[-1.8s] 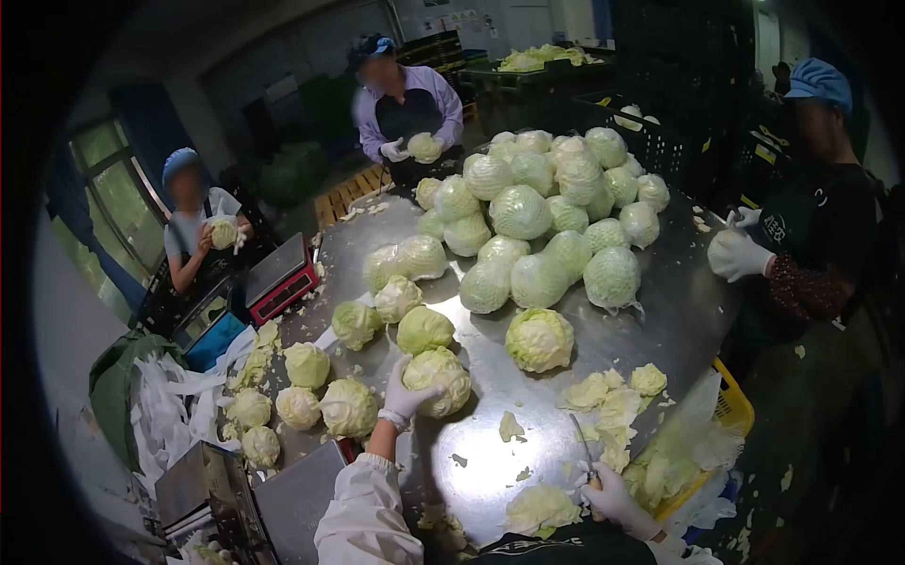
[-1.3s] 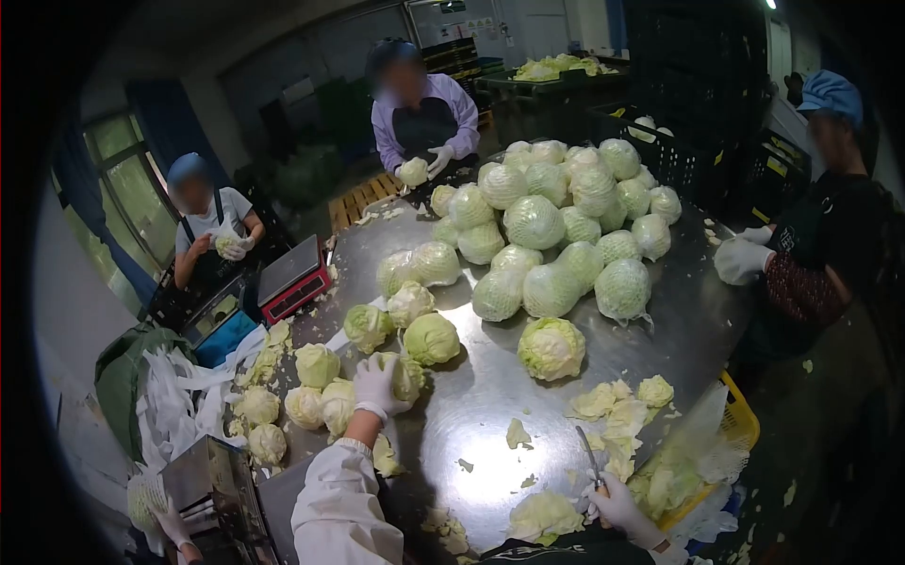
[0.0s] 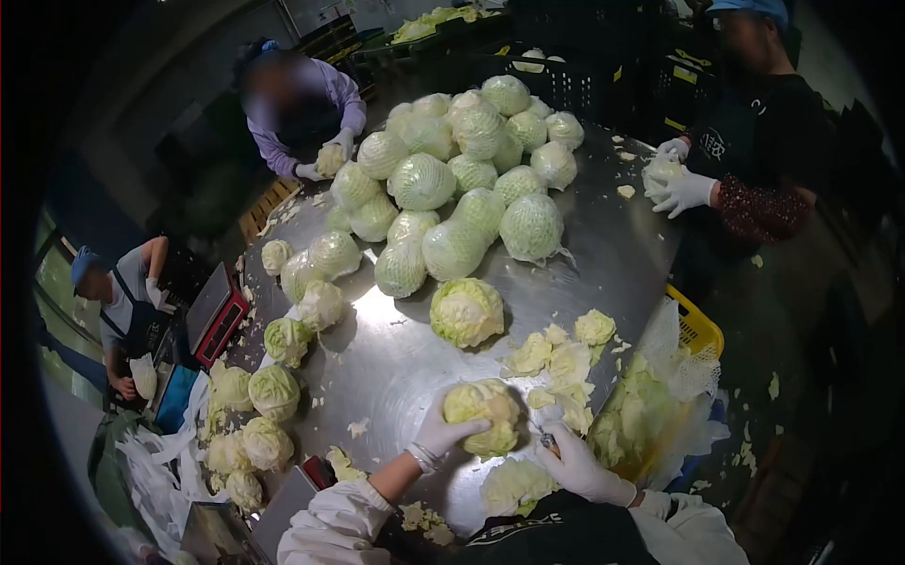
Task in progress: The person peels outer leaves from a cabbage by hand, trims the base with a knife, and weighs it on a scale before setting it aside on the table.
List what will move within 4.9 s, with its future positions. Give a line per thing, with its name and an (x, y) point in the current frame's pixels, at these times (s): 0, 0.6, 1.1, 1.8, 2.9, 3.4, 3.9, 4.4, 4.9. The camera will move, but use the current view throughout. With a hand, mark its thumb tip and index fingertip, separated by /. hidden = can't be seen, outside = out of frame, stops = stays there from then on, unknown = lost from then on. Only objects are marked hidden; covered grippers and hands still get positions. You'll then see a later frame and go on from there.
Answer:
trimming knife: (534, 425) (532, 452) (520, 439) hidden hidden (490, 465) (518, 426) (541, 391) (530, 409)
pale green cabbage: (481, 417) (490, 453) (496, 433) (491, 433) (460, 471) (486, 460) (505, 457) (499, 478) (445, 481)
left hand: (488, 423)/(469, 387) (509, 444)/(477, 415) (502, 440)/(465, 419) (490, 437)/(461, 417) (464, 498)/(429, 468) (508, 476)/(459, 447) (529, 475)/(488, 446) (512, 505)/(484, 470) (447, 494)/(426, 469)
right hand: (542, 449)/(544, 427) (541, 466)/(534, 435) (545, 466)/(541, 435) (536, 413)/(526, 385) (546, 395)/(542, 382) (516, 480)/(507, 442) (522, 457)/(513, 432) (561, 413)/(563, 407) (534, 447)/(534, 420)

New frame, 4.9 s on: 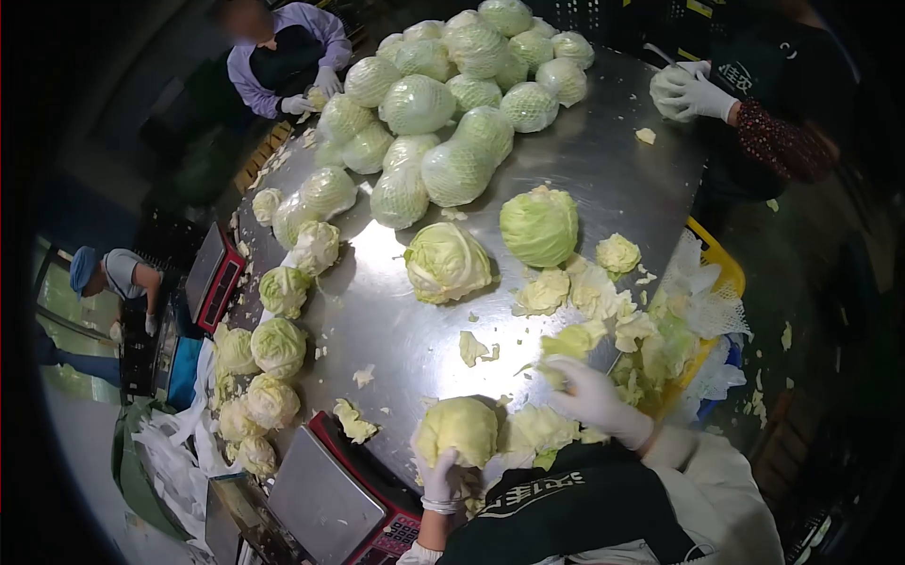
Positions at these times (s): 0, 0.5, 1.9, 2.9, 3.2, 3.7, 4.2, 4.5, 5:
trimming knife: (550, 349) (536, 372) (545, 369) (539, 379) (532, 353) (531, 322) (507, 351) (671, 316) (498, 414)
pale green cabbage: (458, 434) (479, 411) (317, 339) stops
large crinkled cabbage: (447, 263) (447, 263) (488, 357) (540, 360) (543, 354) (548, 361) (481, 406) (461, 418) (497, 414)
left hand: (460, 450)/(437, 420) (455, 419)/(466, 394) (480, 366)/(442, 341) (526, 382)/(483, 353) (525, 376)/(486, 348) (540, 385)/(511, 354) (483, 448)/(421, 416) (469, 448)/(418, 415) (526, 441)/(475, 405)
right hand: (554, 392)/(554, 361) (543, 414)/(541, 394) (549, 400)/(557, 373) (566, 417)/(570, 389) (560, 390)/(563, 370) (555, 348)/(546, 320) (559, 368)/(549, 339) (659, 335)/(665, 307) (533, 430)/(528, 382)

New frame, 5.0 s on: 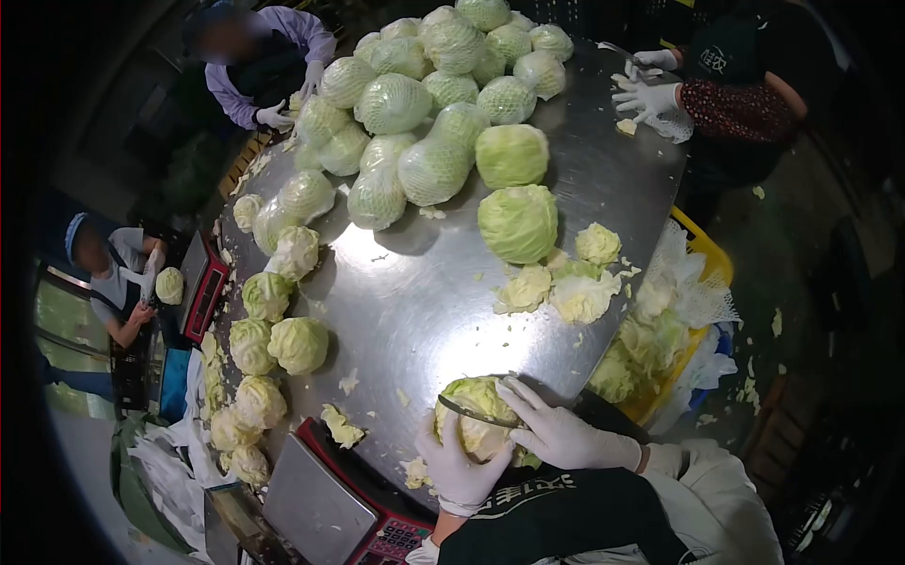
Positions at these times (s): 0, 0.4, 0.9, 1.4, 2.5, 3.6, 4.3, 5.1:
trimming knife: (481, 415) (514, 335) (513, 349) (512, 366) (570, 314) (512, 367) (524, 366) (530, 309)
large crinkled cabbage: (477, 417) (472, 421) (474, 402) (481, 408) (518, 390) (516, 397) (523, 408) (535, 421)
left hand: (511, 441)/(457, 407) (497, 448)/(442, 411) (486, 442)/(424, 386) (483, 447)/(440, 392) (535, 422)/(488, 375) (545, 419)/(504, 376) (547, 433)/(505, 386) (546, 454)/(513, 402)
right hand: (518, 430)/(510, 382) (540, 366)/(527, 361) (562, 384)/(575, 331) (520, 404)/(517, 359) (584, 329)/(581, 329) (536, 393)/(545, 376) (547, 393)/(551, 367) (568, 344)/(566, 324)

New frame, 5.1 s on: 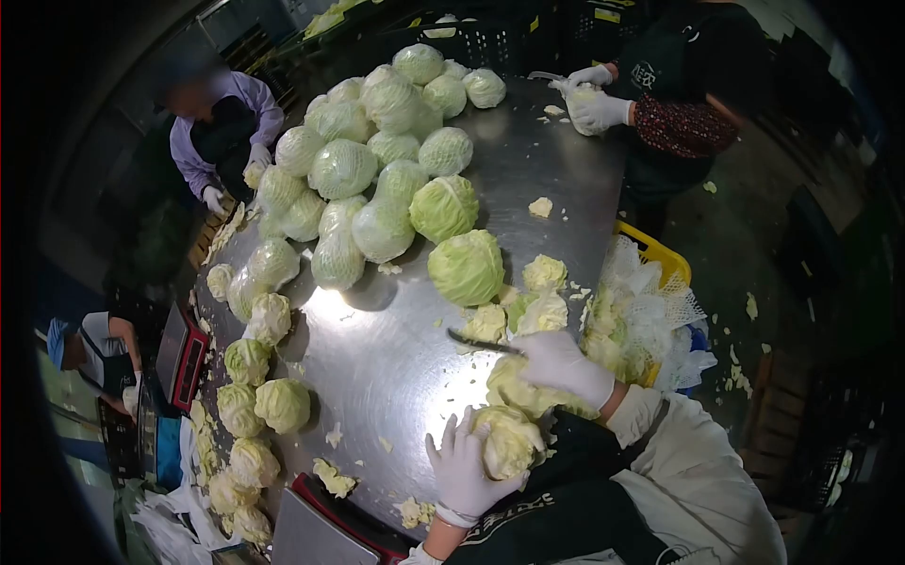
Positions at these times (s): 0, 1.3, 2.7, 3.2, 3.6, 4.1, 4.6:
trimming knife: (486, 345) (515, 374) (462, 431) (521, 387) (524, 402) (541, 421) (533, 401)
large crinkled cabbage: (503, 442) (467, 464) (448, 455) (321, 457) (283, 447) stops
pile of loose cabbage leaves: (530, 388) (530, 388) (530, 388) (530, 388) (530, 388) (530, 388) (493, 457)
left hand: (523, 472)/(482, 429) (486, 493)/(428, 446) (411, 463)/(457, 438) (303, 476)/(327, 437) outside/(408, 511) outside (372, 410)/(370, 374)
right hand: (526, 370)/(522, 352) (544, 383)/(539, 377) (482, 446)/(473, 420) (534, 421)/(522, 395) (527, 430)/(512, 393) (533, 433)/(520, 398) (534, 414)/(526, 393)

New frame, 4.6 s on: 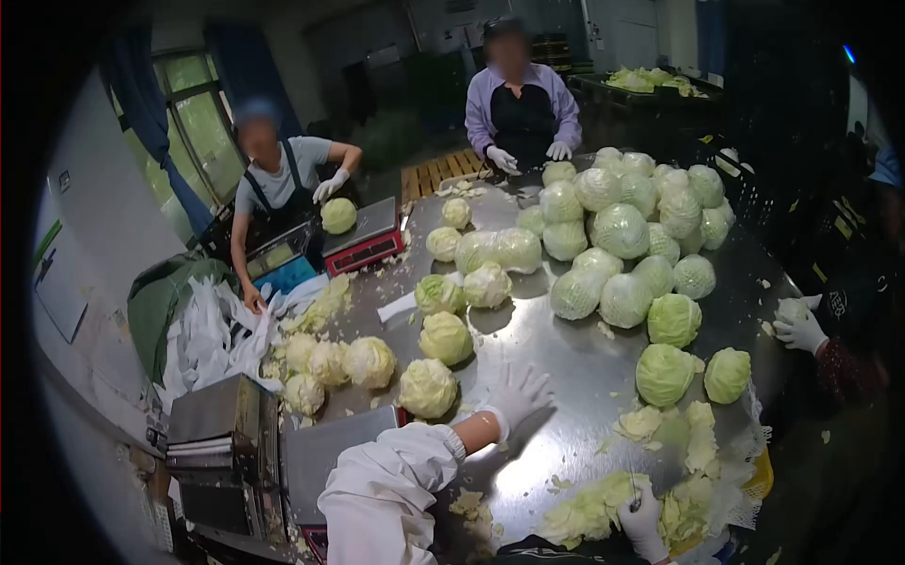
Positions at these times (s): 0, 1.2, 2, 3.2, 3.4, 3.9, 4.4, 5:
trimming knife: (633, 493) (716, 506) (665, 520) (639, 518) (632, 497) (617, 470) (610, 478) (619, 456)
leafy green cabbage: (665, 374) (669, 384) (632, 508) (623, 504) (623, 508) (595, 515) (600, 511) (596, 494)
pile of loose cabbage leaves: (591, 508) (689, 508) stops
left hand: (531, 414)/(555, 391) (679, 386)/(660, 363) (638, 517)/(636, 484) (635, 510)/(621, 491) (635, 515)/(622, 497) (615, 533)/(594, 501) (620, 538)/(598, 491) (612, 509)/(594, 465)
right hand: (626, 502)/(634, 485) (702, 528)/(714, 520) (668, 539)/(668, 527) (637, 536)/(645, 531) (634, 529)/(640, 525) (634, 490)/(628, 489) (618, 492)/(610, 492) (626, 486)/(620, 483)

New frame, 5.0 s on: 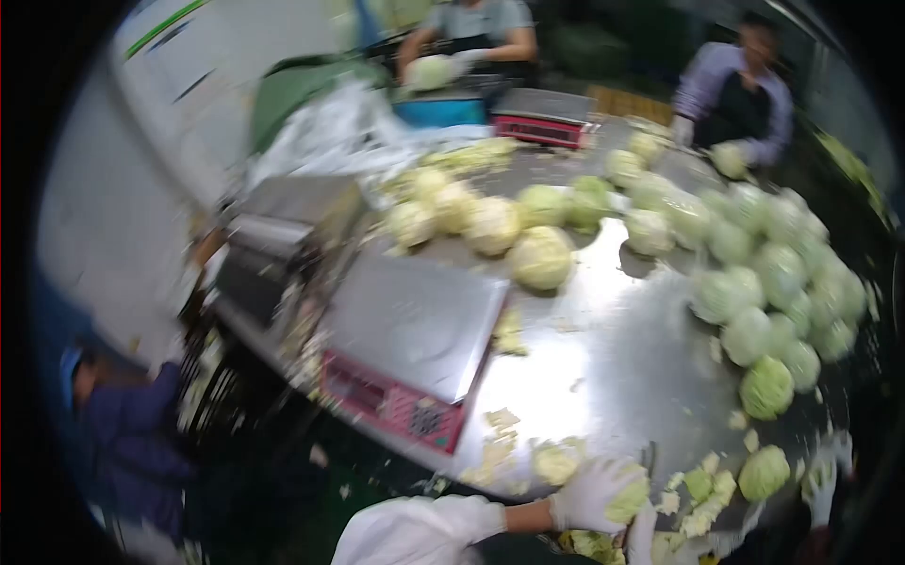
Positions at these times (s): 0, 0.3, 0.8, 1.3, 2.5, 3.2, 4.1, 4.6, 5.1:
trimming knife: (651, 470) (667, 436) (650, 491) (635, 509) (672, 501) hidden (674, 502) (723, 546) (651, 490)
leafy green cabbage: (619, 494) (624, 457) (633, 478) (626, 503) (602, 498) (638, 511) (622, 513) (586, 475) (618, 494)
left hand: (622, 519)/(642, 467) (619, 469)/(630, 423) (630, 501)/(626, 443) (623, 510)/(621, 467) (597, 501)/(594, 462) (622, 527)/(640, 486) (602, 532)/(633, 490) (588, 479)/(587, 441) (592, 498)/(586, 483)
right hand: (636, 502)/(632, 495) (651, 465)/(655, 451) (628, 511)/(630, 505) (631, 541)/(652, 512) (659, 521)/(655, 517) (651, 537)/(676, 511) (662, 504)/(667, 499) (717, 539)/(739, 531) (629, 518)/(651, 489)

